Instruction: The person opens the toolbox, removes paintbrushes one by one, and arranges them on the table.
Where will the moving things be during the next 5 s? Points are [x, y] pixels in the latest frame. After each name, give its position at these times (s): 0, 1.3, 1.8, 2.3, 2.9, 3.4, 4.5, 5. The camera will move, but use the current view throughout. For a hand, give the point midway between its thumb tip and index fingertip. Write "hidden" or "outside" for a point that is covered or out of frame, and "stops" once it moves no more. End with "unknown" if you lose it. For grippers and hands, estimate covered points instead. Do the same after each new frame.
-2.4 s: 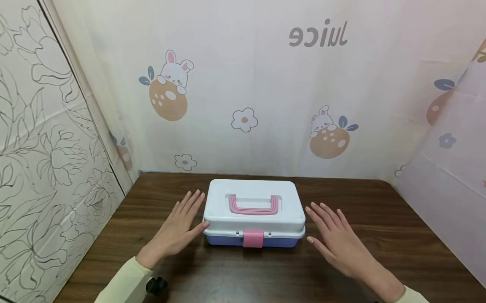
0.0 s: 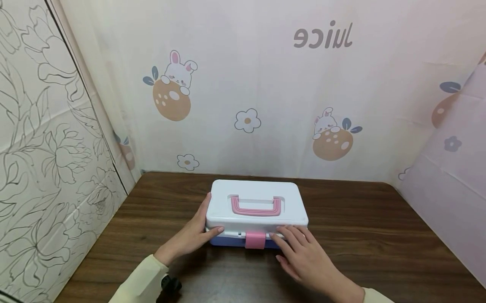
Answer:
right hand: [281, 246] [267, 244] stops

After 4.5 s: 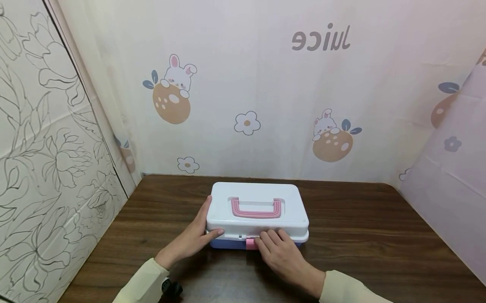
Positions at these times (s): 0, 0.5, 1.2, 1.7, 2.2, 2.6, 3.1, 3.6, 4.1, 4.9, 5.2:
right hand: [268, 243] [268, 244] [268, 244] [267, 249] [273, 246] [283, 237] [289, 229] [292, 224] [294, 221] [299, 216] [298, 216]

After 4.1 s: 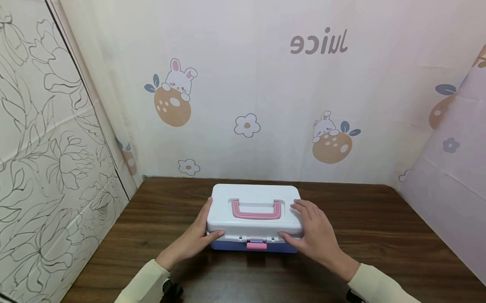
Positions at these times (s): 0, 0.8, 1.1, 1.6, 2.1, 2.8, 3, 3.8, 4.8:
right hand: [294, 222] [299, 216] [298, 217] [298, 220] [299, 219] [299, 218] [299, 217] [299, 213] [301, 209]

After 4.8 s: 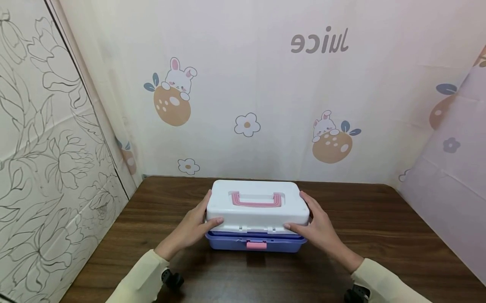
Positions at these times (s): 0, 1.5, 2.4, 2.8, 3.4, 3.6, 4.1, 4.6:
left hand: [223, 204] [225, 194] [224, 188] [225, 186] [226, 181] [227, 180] [228, 178] [222, 179]
right hand: [301, 209] [300, 198] [300, 192] [301, 189] [300, 185] [301, 183] [299, 179] [299, 178]

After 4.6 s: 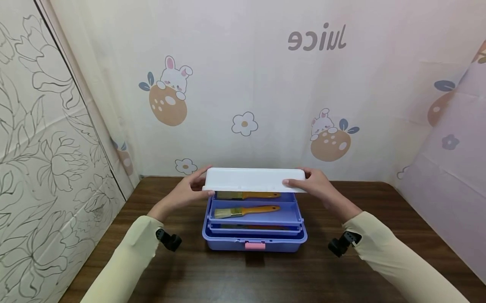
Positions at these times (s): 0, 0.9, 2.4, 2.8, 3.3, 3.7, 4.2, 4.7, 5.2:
white and purple plastic toolbox with pink handle: [255, 210] [255, 209] [255, 205] [255, 205] [256, 204] [255, 202] stops
left hand: [219, 179] [219, 174] [217, 164] stops
right hand: [297, 177] [308, 176] [308, 169] [309, 167] [309, 164] stops

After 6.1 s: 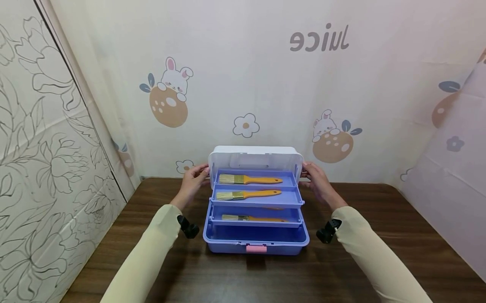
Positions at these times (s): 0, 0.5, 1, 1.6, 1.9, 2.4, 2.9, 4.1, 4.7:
right hand: [310, 164] [308, 164] [308, 163] [307, 162] [306, 162] [305, 163] [304, 164] [303, 168] [302, 173]

